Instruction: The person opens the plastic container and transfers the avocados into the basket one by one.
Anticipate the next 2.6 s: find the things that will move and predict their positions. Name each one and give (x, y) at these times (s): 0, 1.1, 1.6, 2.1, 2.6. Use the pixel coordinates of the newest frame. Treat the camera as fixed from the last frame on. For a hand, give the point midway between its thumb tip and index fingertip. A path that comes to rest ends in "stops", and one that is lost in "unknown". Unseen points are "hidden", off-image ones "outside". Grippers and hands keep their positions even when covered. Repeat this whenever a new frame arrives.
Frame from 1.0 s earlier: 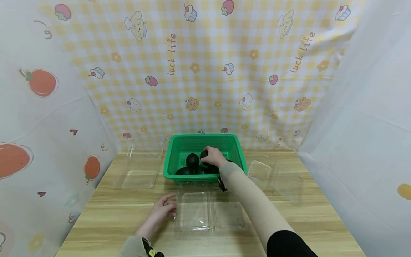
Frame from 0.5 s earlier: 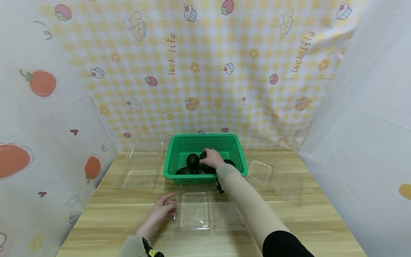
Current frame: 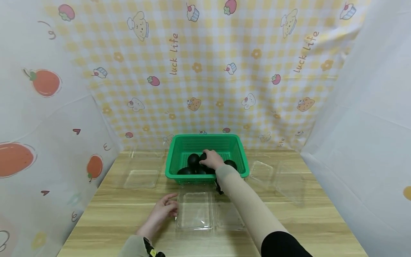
right hand: (198, 157) (200, 159) (202, 156) (205, 156) (220, 161)

